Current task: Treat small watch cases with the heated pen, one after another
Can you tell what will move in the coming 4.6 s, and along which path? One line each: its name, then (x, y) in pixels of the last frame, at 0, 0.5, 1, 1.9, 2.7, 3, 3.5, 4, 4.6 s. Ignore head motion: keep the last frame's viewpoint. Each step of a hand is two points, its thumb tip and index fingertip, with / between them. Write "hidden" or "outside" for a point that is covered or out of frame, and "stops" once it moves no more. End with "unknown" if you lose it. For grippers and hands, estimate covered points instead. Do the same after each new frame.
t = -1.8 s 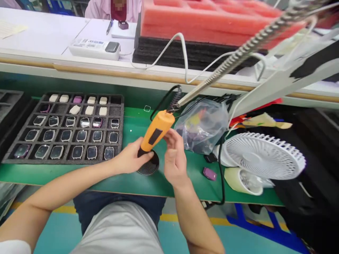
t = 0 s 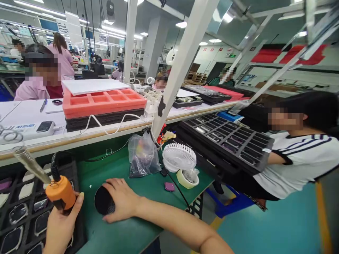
orange pen-shaped electric tool: (61, 195) (74, 184) (72, 186) (73, 189) (74, 188) (74, 186) stops
round metal screw dish: (105, 200) (96, 198) (98, 189) (102, 180) (99, 186) (99, 187) (98, 189) (101, 189) (99, 185)
right hand: (102, 211)/(104, 182) (94, 205)/(96, 182) (96, 202)/(99, 176) (98, 191)/(103, 169) (96, 197)/(100, 171) unknown

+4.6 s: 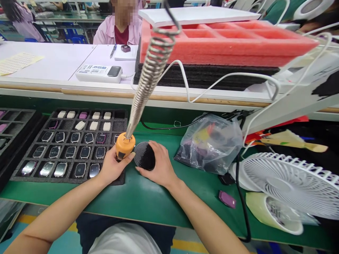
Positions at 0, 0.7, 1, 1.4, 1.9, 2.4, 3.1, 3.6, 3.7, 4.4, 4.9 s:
round metal screw dish: (144, 156) (150, 165) (151, 166) (150, 165) (150, 166) (150, 165) (150, 165) (151, 167) (151, 167) (150, 168) (147, 170)
right hand: (140, 167)/(148, 143) (149, 174)/(147, 150) (149, 164)/(149, 149) (147, 160)/(147, 147) (147, 166)/(148, 148) (151, 166)/(150, 149) (152, 173)/(152, 150) (151, 175)/(152, 150) (152, 174)/(153, 149) (150, 164)/(150, 153) (145, 178)/(146, 156)

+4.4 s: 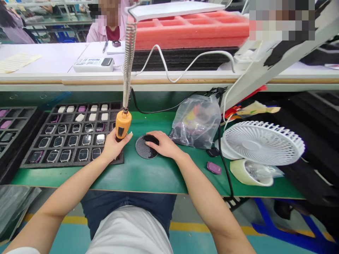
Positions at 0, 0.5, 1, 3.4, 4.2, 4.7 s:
orange pen-shaped electric tool: (123, 125) (126, 126) (154, 137) (184, 167) (161, 154) (157, 153)
round metal screw dish: (147, 146) (144, 147) hidden (153, 160) stops
small cream watch case: (80, 118) (80, 118) (80, 118) (138, 174) stops
left hand: (130, 133)/(127, 134) (131, 134)/(128, 133) (151, 153)/(148, 144) (138, 177)/(143, 172) stops
right hand: (147, 143)/(146, 134) (142, 153)/(142, 136) (141, 150)/(142, 132) (177, 178)/(181, 162) (162, 161)/(162, 152) (156, 159)/(157, 153)

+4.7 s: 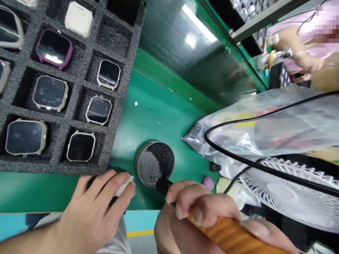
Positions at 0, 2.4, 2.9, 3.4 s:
orange pen-shaped electric tool: (228, 229) hidden hidden (228, 253)
small cream watch case: (124, 186) (127, 188) (129, 183) (129, 191)
left hand: (123, 194)/(134, 184) (129, 202)/(137, 190) (127, 201)/(136, 189) (127, 210)/(133, 194)

